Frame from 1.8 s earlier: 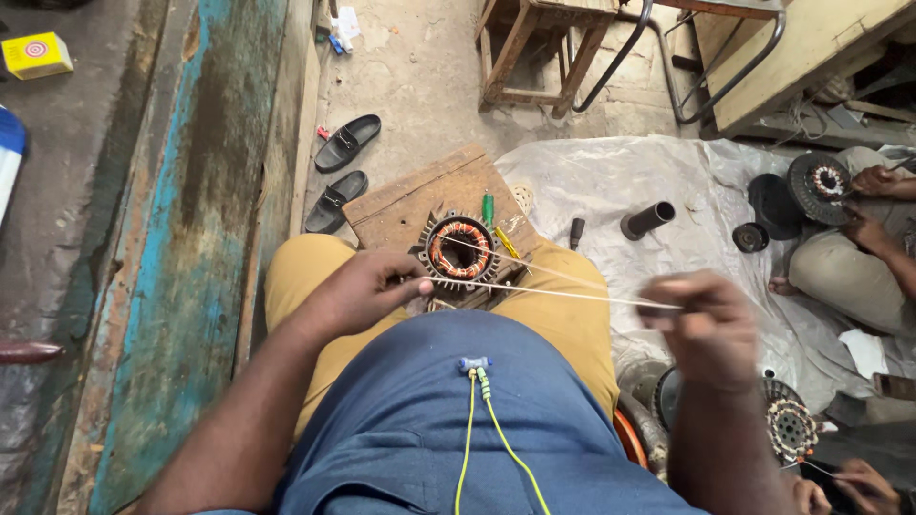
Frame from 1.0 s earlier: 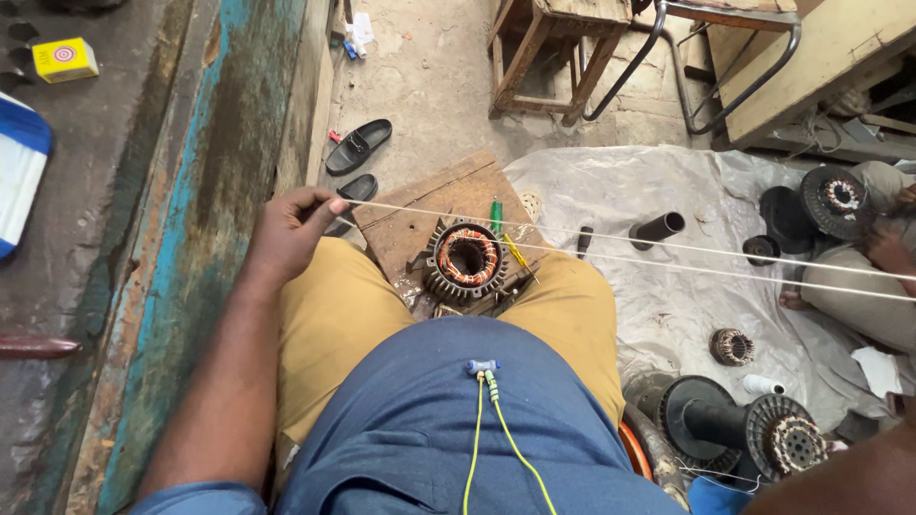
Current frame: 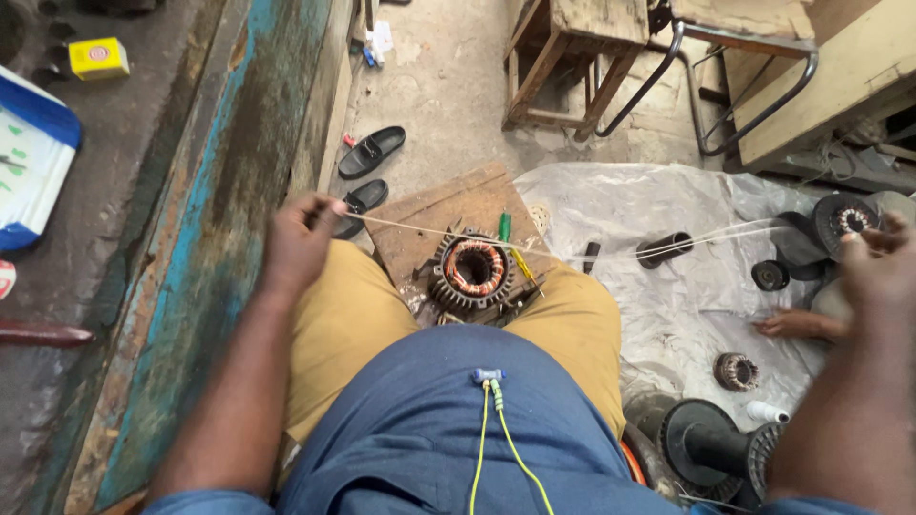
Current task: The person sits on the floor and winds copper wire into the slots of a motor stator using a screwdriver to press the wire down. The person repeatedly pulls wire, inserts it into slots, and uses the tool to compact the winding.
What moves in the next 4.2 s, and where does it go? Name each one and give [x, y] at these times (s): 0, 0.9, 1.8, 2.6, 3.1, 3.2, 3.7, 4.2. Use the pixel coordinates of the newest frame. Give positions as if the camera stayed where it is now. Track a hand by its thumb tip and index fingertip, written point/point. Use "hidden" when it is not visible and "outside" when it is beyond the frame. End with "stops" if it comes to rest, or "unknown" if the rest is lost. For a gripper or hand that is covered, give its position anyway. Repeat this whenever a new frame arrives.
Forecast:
white lacing thread: [587, 256] [553, 285] [615, 283] [528, 263] [527, 261] [527, 261] [536, 268] [548, 271]
left hand: [344, 208]/[342, 212] [489, 291]/[485, 286] [453, 276]/[443, 269] [514, 319]/[500, 313] [502, 323]/[490, 316] [498, 319]/[484, 314] [484, 304]/[474, 302] [462, 315]/[456, 315]
right hand: [844, 280]/[865, 267] [618, 294]/[602, 296] [779, 305]/[763, 302] [531, 337]/[534, 298] [540, 323]/[533, 316] [551, 327]/[541, 327] [606, 319]/[588, 325] [595, 342]/[584, 344]

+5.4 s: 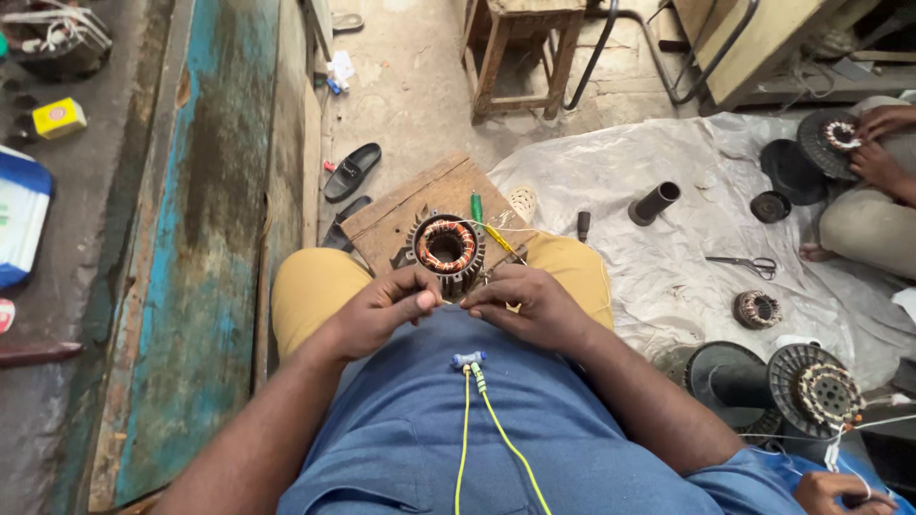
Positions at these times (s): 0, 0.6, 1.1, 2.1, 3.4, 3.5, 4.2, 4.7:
white lacing thread: [512, 237] [505, 230] [517, 220] [516, 208] [519, 212] [519, 214] [562, 209] [568, 204]
left hand: [431, 300]/[435, 306] [433, 270]/[440, 280] [435, 268]/[441, 261] [433, 231]/[428, 227] [428, 259]/[426, 253] [429, 259]/[426, 253] [430, 267]/[426, 263] [432, 268]/[426, 263]
right hand: [475, 318]/[467, 306] [475, 310]/[476, 301] [471, 288]/[477, 281] [468, 273]/[475, 269] [473, 280]/[471, 270] [472, 281]/[471, 270] [467, 288]/[464, 278] [470, 286]/[470, 277]

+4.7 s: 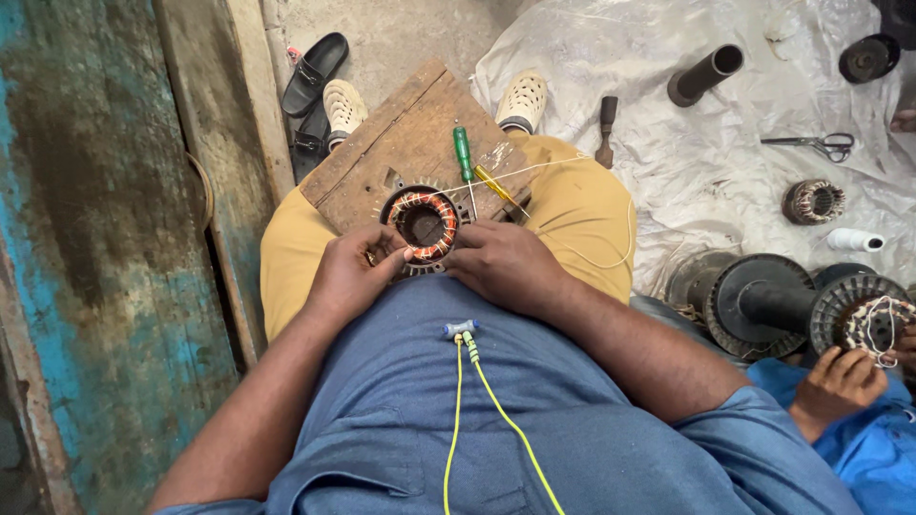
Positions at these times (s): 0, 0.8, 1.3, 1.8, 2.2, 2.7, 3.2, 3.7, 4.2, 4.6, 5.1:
motor stator with copper windings: [421, 227] [423, 234] [425, 232] [429, 231] [424, 232] [424, 233] [423, 236] [430, 234] [439, 232] [427, 236] [429, 235]
white lacing thread: [565, 160] [548, 175] [557, 176] [569, 171] [567, 170] [553, 172] [519, 184] [509, 186] [503, 190] stops
left hand: [408, 253]/[401, 246] [388, 257]/[377, 247] [385, 266]/[378, 256] [386, 268]/[376, 258] [388, 267]/[378, 258] [383, 270]/[373, 259] [377, 248]/[376, 244] [361, 228]/[364, 229] stops
right hand: [451, 277]/[450, 266] [462, 244]/[467, 242] [457, 233]/[457, 229] [457, 234]/[457, 231] [448, 236]/[451, 232] [447, 233]/[449, 228] [444, 234]/[454, 233] [448, 235]/[458, 232] [453, 225]/[463, 227] [444, 230]/[453, 226] [440, 233]/[447, 229]

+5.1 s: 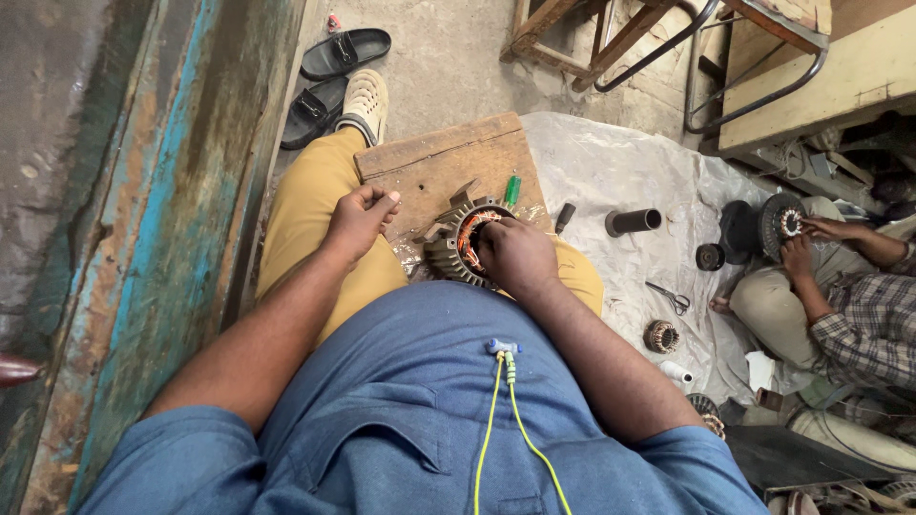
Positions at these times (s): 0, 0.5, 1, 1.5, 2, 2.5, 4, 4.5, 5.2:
white lacing thread: [561, 240] [562, 241] [562, 240] [559, 238] [558, 238] [557, 239] [545, 231] [548, 234] [552, 234]

